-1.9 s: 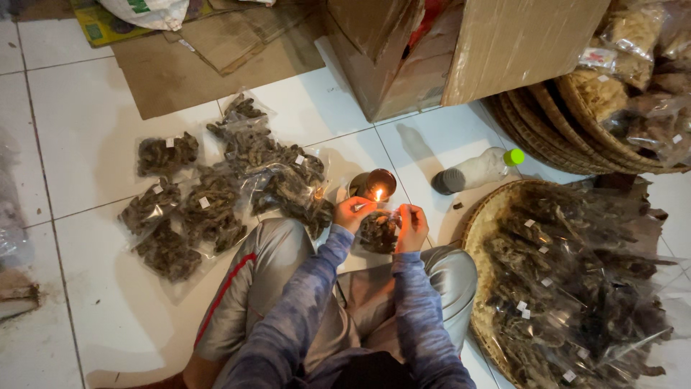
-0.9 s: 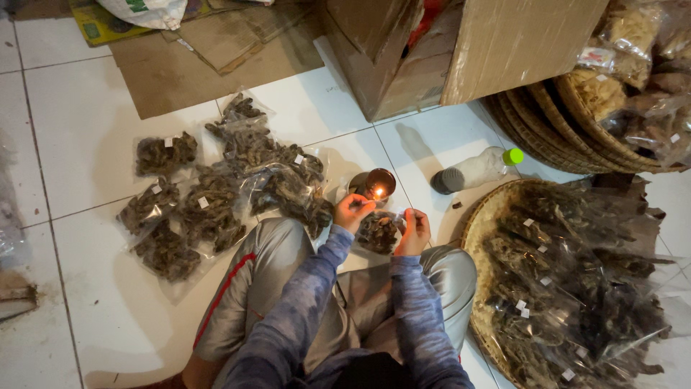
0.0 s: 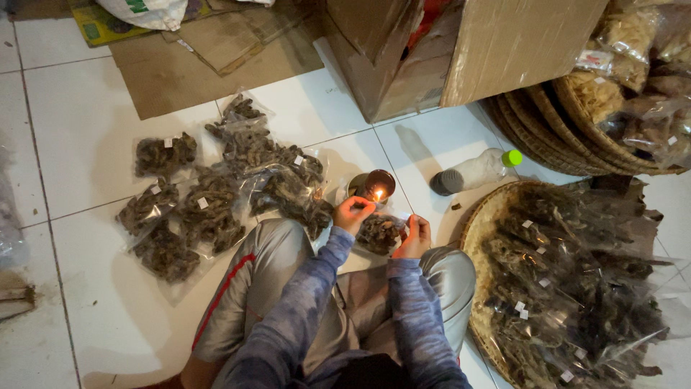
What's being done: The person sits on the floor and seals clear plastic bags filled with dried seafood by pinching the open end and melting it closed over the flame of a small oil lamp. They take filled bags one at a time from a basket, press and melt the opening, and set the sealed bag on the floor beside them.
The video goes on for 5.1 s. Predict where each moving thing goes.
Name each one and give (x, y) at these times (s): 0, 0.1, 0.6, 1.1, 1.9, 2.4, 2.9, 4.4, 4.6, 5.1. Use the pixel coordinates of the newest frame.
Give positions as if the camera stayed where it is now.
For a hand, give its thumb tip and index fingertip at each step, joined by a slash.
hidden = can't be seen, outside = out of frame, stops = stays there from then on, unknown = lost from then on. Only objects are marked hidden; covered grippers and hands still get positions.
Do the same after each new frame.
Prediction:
clear bag of dried seafood: (380, 232) (380, 232) (379, 234) (379, 235) (388, 240) (285, 198) (267, 184) stops
clear bag of dried seafood: hidden hidden hidden hidden hidden hidden hidden (433, 201) (421, 229) (388, 252)
left hand: (374, 204)/(370, 202) (374, 204)/(370, 202) (374, 203)/(372, 201) (374, 204)/(373, 202) (388, 229)/(384, 223) (258, 199)/(255, 197) (205, 194)/(190, 191) (374, 260)/(372, 252) (385, 268)/(382, 241) (389, 274)/(386, 237)
right hand: (417, 214)/(415, 214) (418, 214)/(416, 214) (419, 216)/(417, 217) (419, 218)/(417, 219) (399, 229)/(401, 226) (564, 323)/(590, 332) (574, 327)/(583, 338) (445, 206)/(449, 206) (439, 217)/(442, 217) (402, 251)/(411, 236)

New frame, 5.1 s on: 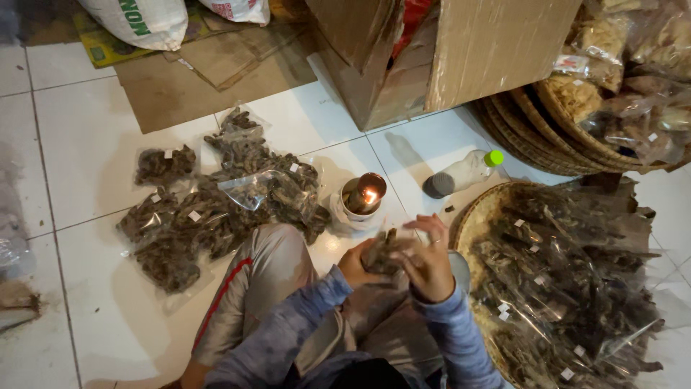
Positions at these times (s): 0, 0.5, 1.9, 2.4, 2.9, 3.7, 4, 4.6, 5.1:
clear bag of dried seafood: (384, 255) (369, 252) (363, 259) (366, 258) (364, 256) (360, 254) (366, 253) (364, 261) (380, 261)
left hand: (387, 278)/(383, 242) (372, 267)/(363, 236) (369, 249)/(369, 232) (370, 249)/(370, 231) (368, 247)/(369, 229) (365, 245)/(364, 230) (371, 248)/(367, 232) (360, 232)/(360, 226) (371, 239)/(368, 228)
right hand: (397, 253)/(405, 237) (386, 254)/(389, 228) unknown

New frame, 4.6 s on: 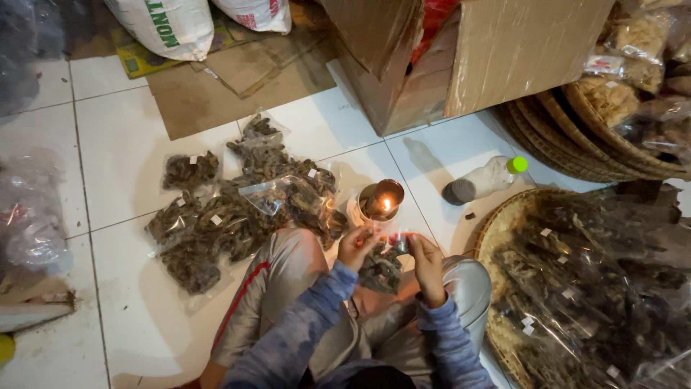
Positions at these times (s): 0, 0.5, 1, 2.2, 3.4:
clear bag of dried seafood: (381, 267) (397, 268) (415, 276) (405, 281) (371, 262)
left hand: (377, 237)/(378, 231) (389, 245)/(386, 233) (403, 249)/(406, 250) (390, 245)/(395, 239) (379, 221)/(376, 219)
right hand: (414, 235)/(402, 239) (426, 234)/(416, 234) (430, 261)/(428, 254) (437, 254)/(427, 249) (389, 225)/(385, 224)

